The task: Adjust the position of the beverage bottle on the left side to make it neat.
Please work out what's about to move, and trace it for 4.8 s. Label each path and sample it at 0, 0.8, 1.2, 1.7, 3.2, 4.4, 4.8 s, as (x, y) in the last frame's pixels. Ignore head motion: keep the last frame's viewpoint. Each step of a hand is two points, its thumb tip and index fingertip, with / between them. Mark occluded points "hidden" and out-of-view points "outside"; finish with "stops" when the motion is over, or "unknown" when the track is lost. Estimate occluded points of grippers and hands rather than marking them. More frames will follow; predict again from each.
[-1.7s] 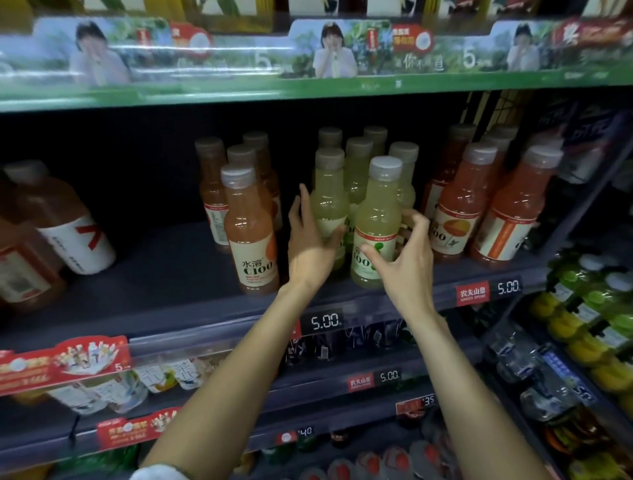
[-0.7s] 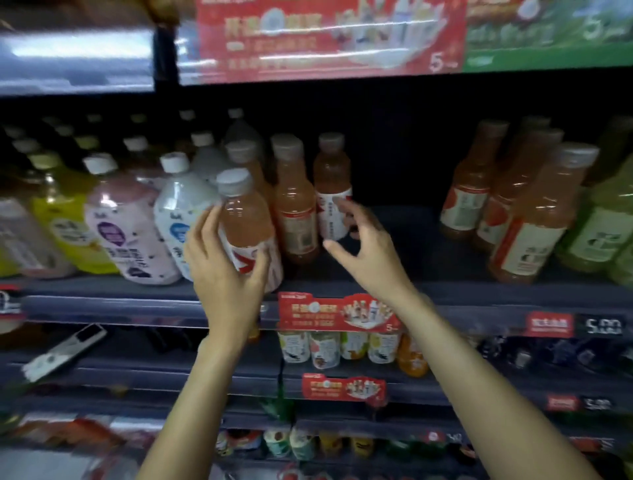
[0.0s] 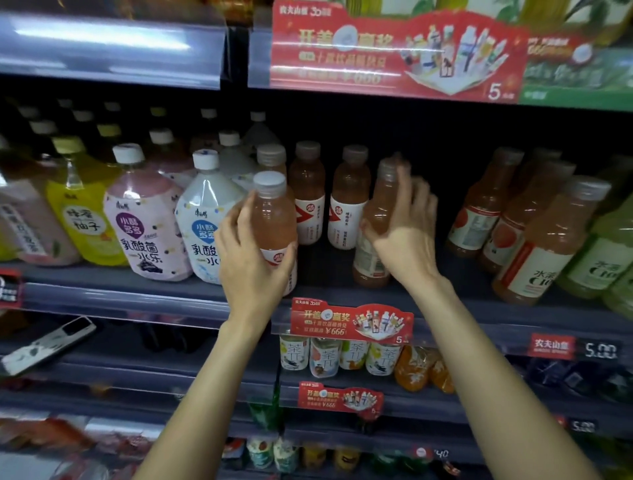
pink vitamin water bottle with white and red label: (274, 230) (274, 230) (273, 227) (273, 235) (273, 235) (359, 236) (365, 237)
pink vitamin water bottle with white and red label: (348, 198) (348, 198) (348, 198) (348, 198) (348, 198) (400, 216) (402, 206)
orange C100 drink bottle: (379, 223) (394, 219) (394, 219) (402, 227) (513, 240) stops
orange C100 drink bottle: (272, 160) (272, 161) (318, 221) (332, 206) (472, 216) stops
left hand: (291, 239)/(249, 193) (291, 239)/(248, 193) (293, 236)/(254, 197) (353, 235)/(313, 189) (408, 231)/(410, 213) (364, 225)/(339, 190) (312, 237)/(292, 205)
right hand: (364, 221)/(397, 163) (283, 206)/(287, 178) (313, 220)/(336, 193) (380, 248)/(426, 206) (450, 260)/(446, 244) (377, 250)/(416, 210) (341, 259)/(391, 218)

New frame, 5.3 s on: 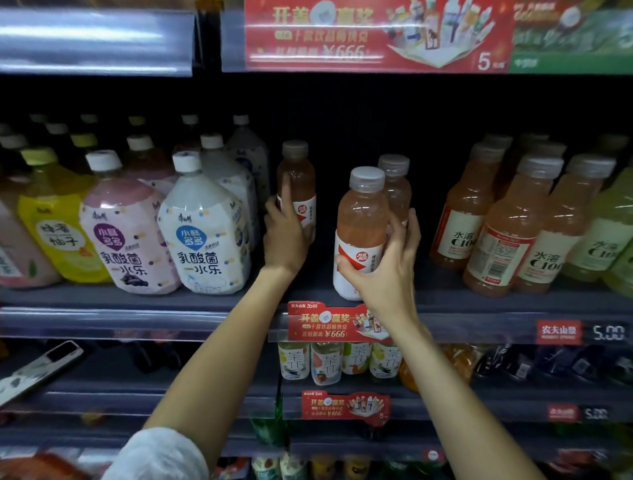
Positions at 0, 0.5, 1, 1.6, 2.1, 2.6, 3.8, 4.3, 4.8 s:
pink vitamin water bottle with white and red label: (360, 234) (342, 233) (325, 231) (309, 233) (297, 234) (295, 234) (285, 236) (289, 237) (291, 236)
pink vitamin water bottle with white and red label: (297, 190) (301, 199) (300, 172) (300, 172) (300, 172) (300, 172) (308, 194) (299, 174) (291, 165)
pink vitamin water bottle with white and red label: (396, 193) (349, 159) (348, 197) (348, 197) (348, 197) (349, 207) (371, 204) stops
left hand: (312, 225)/(282, 177) (313, 222)/(280, 191) (340, 244)/(306, 198) (298, 248)/(290, 205) (307, 244)/(274, 207) (303, 243)/(269, 202) (289, 244)/(261, 201) (303, 253)/(261, 205) (304, 259)/(262, 206)
right hand: (336, 259)/(386, 212) (322, 256)/(362, 209) (359, 258)/(367, 229) (328, 269)/(334, 238) (298, 265)/(318, 221) (332, 231)/(365, 190) (302, 214)/(314, 170) (299, 215)/(306, 177) (303, 213)/(308, 172)

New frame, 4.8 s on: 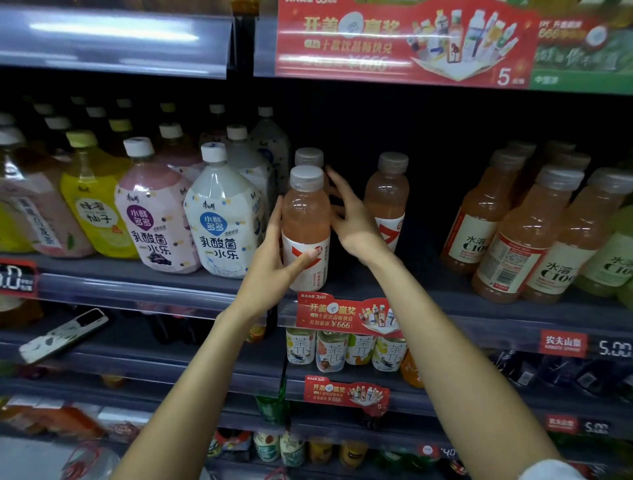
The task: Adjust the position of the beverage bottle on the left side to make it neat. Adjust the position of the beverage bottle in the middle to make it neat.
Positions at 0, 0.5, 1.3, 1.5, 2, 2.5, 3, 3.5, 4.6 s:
pink vitamin water bottle with white and red label: (386, 203) (383, 210) (369, 232) stops
orange C100 drink bottle: (524, 236) (524, 236) (524, 236) (524, 236) (524, 236) (524, 236) (529, 230) (498, 240) (437, 233)
left hand: (316, 251)/(281, 199) (324, 264)/(281, 204) (320, 264)/(279, 206) (319, 264)/(278, 207) (316, 264)/(278, 208) (344, 278)/(319, 239) (562, 273)/(500, 227) (508, 280)/(477, 237) (455, 257)/(416, 205)
right hand: (318, 207)/(326, 167) (371, 242)/(412, 191) (358, 277)/(381, 224) (354, 272)/(379, 224) (349, 270)/(378, 224) (427, 285)/(437, 247) (552, 284)/(561, 253) (523, 284)/(530, 243) (467, 268)/(482, 230)

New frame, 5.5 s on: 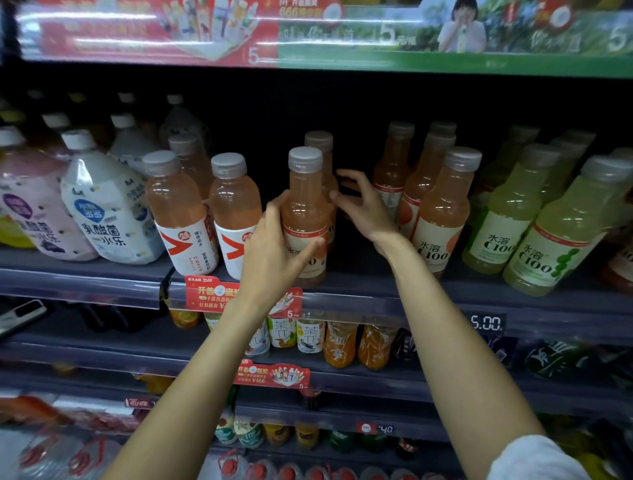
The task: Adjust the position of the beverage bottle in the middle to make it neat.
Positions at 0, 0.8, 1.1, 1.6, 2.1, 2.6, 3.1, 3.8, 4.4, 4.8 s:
orange C100 drink bottle: (322, 158) (312, 143) (311, 142) (317, 157) stops
orange C100 drink bottle: (441, 213) (441, 213) (441, 213) (441, 213) (399, 220) (371, 217) stops
orange C100 drink bottle: (393, 170) (393, 170) (393, 170) (393, 170) (393, 170) (393, 170) (393, 170) (393, 170) (402, 172) (407, 183)
orange C100 drink bottle: (421, 183) (421, 183) (421, 183) (421, 183) (421, 183) (421, 183) (429, 192) (465, 188) stops
left hand: (323, 236)/(286, 190) (324, 238)/(284, 190) (322, 238)/(283, 190) (319, 238)/(282, 197) (332, 243)/(309, 212) (387, 231)/(348, 176) stops
right hand: (328, 195)/(337, 171) (319, 180)/(317, 170) (319, 181)/(318, 169) (439, 237)/(473, 218) (371, 254)/(423, 220) (361, 252)/(394, 213) (402, 205)/(449, 178) (397, 193)/(398, 166) (392, 211)/(390, 183) (396, 207)/(386, 176)

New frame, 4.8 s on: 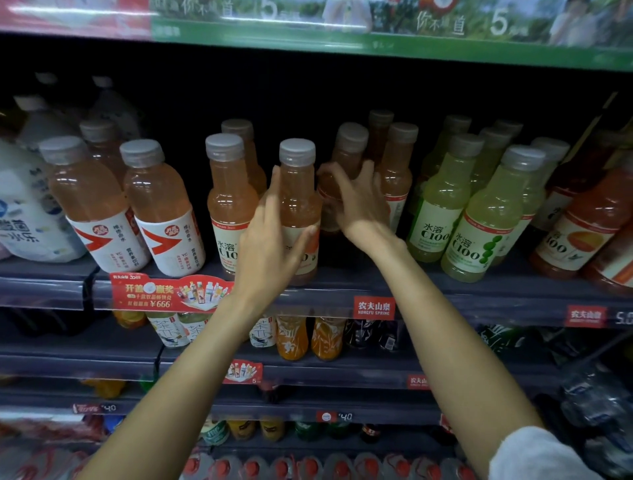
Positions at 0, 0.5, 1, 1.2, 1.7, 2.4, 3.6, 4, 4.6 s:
orange C100 drink bottle: (342, 173) (334, 182) (332, 180) (321, 174) (308, 139) (306, 147) stops
orange C100 drink bottle: (395, 176) (395, 176) (395, 176) (395, 176) (395, 176) (395, 176) (372, 216) (369, 214) (355, 218)
orange C100 drink bottle: (377, 134) (377, 134) (377, 134) (377, 134) (377, 134) (377, 134) (377, 134) (377, 134) (380, 155)
left hand: (314, 222)/(270, 166) (316, 221)/(271, 165) (319, 222)/(274, 166) (314, 222)/(272, 165) (313, 222)/(269, 166) (309, 224)/(273, 174) (372, 246)/(346, 196) (373, 208)/(340, 173) (371, 231)/(326, 177)
right hand: (336, 198)/(324, 166) (323, 192)/(357, 158) (320, 197)/(347, 158) (314, 190)/(329, 163) (312, 172)/(313, 164) (337, 193)/(338, 176) (359, 228)/(384, 176) (374, 217)/(380, 180) (365, 191)/(356, 147)

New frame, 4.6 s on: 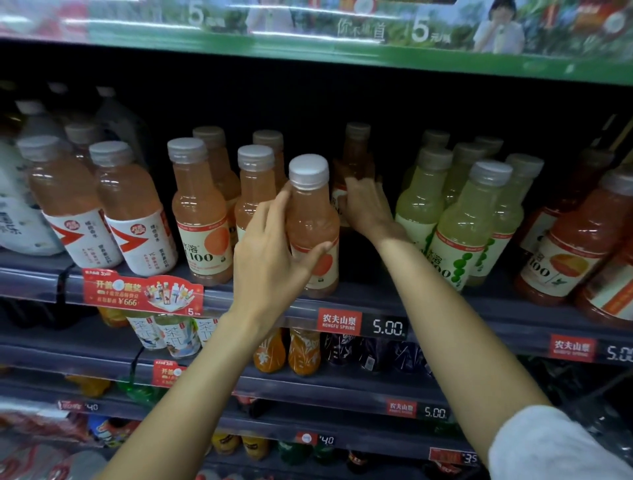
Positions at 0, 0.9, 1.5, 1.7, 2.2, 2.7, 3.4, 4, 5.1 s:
orange C100 drink bottle: (312, 225) (316, 225) (326, 223) stops
orange C100 drink bottle: (354, 166) (340, 170) (337, 148) (336, 145) (334, 144) (335, 153) stops
green C100 drink bottle: (421, 201) (421, 201) (421, 201) (421, 201) (421, 201) (421, 201) (417, 214) (407, 231) (405, 234)
green C100 drink bottle: (465, 228) (465, 228) (465, 228) (465, 228) (465, 228) (465, 228) (464, 232) (471, 233) (421, 183)
left hand: (329, 239)/(284, 183) (331, 237)/(291, 180) (340, 229)/(302, 176) (343, 230)/(304, 176) (340, 231)/(304, 178) (331, 231)/(316, 197) (428, 241)/(400, 185) (417, 263)/(383, 197) (416, 255)/(382, 200)
right hand: (343, 202)/(335, 159) (331, 203)/(351, 161) (336, 195)/(342, 171) (340, 186)/(340, 174) (343, 187)/(340, 174) (373, 214)/(371, 192) (437, 258)/(495, 220) (445, 261)/(503, 221) (421, 181)/(430, 171)

